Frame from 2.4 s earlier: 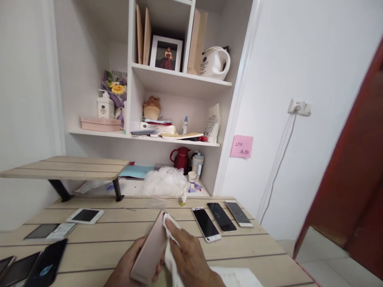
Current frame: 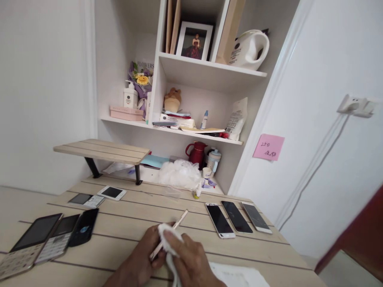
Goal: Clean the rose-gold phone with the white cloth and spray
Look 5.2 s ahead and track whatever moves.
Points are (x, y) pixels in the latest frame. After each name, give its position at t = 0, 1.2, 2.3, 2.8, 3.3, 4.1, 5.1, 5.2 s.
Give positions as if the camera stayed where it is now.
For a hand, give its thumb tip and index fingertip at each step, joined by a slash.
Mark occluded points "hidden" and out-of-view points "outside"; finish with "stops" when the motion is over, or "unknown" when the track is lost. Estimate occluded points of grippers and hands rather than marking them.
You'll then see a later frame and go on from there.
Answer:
rose-gold phone: hidden (170, 231) (166, 242) (167, 240) (167, 238) (167, 242) (169, 237) (166, 240)
white cloth: (170, 247) (157, 256) (180, 243) (181, 243) (173, 246) (185, 244) (161, 253) (173, 242)
right hand: (175, 256)/(164, 236) (162, 272)/(152, 252) (186, 243)/(180, 221) (186, 243)/(182, 221) (178, 255)/(168, 232) (188, 238)/(186, 215) (172, 262)/(162, 243) (179, 251)/(171, 231)

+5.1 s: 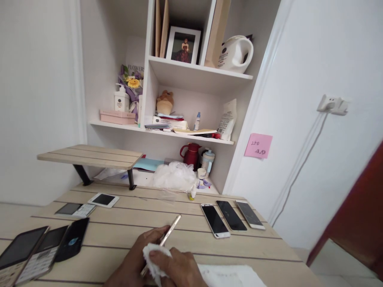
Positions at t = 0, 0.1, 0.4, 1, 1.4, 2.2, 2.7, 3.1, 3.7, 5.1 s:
rose-gold phone: (163, 242) (160, 246) (162, 242) (162, 242) (162, 241) (159, 246) (157, 252) (161, 241) (161, 233) (158, 232)
white cloth: (154, 260) (167, 247) (154, 259) (157, 255) (153, 257) (174, 247) (178, 252) (148, 262) (150, 258) (174, 249)
right hand: (166, 268)/(156, 249) (173, 256)/(165, 236) (166, 268)/(155, 248) (168, 266)/(159, 245) (162, 272)/(152, 254) (178, 244)/(171, 221) (178, 242)/(172, 221) (158, 278)/(146, 263) (158, 274)/(149, 250) (178, 248)/(166, 228)

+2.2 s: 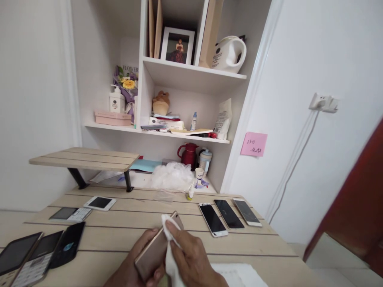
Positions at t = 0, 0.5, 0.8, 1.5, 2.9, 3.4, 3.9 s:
rose-gold phone: (156, 248) (154, 254) (159, 243) (158, 234) (155, 234) (155, 235) (158, 238)
white cloth: (171, 249) (176, 253) (145, 265) (147, 261) (172, 251) (167, 255) (145, 272)
left hand: (158, 229)/(168, 254) (158, 231)/(171, 246) (159, 229)/(163, 249) (158, 223)/(169, 231) (154, 223)/(161, 224) (156, 223)/(164, 226) (154, 221)/(168, 233)
right hand: (176, 245)/(168, 223) (176, 244)/(169, 222) (156, 280)/(143, 266) (156, 277)/(146, 253) (176, 249)/(163, 230) (173, 252)/(160, 236) (157, 277)/(143, 266)

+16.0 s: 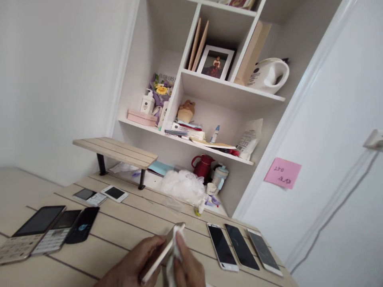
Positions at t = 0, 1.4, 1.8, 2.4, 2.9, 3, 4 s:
rose-gold phone: (162, 255) (163, 244) (166, 247) (172, 253) stops
white cloth: (175, 251) hidden (170, 245) (176, 246) (187, 261) stops
left hand: (166, 238)/(161, 259) (165, 267)/(172, 243) unknown

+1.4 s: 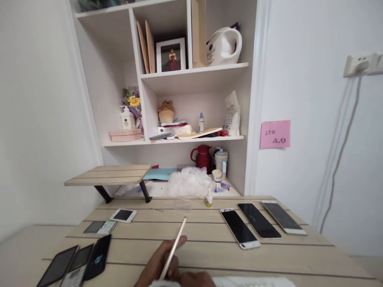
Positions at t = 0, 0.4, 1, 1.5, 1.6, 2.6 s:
rose-gold phone: (173, 250) (176, 252) (181, 256) stops
white cloth: hidden (179, 249) (184, 248) (197, 259) stops

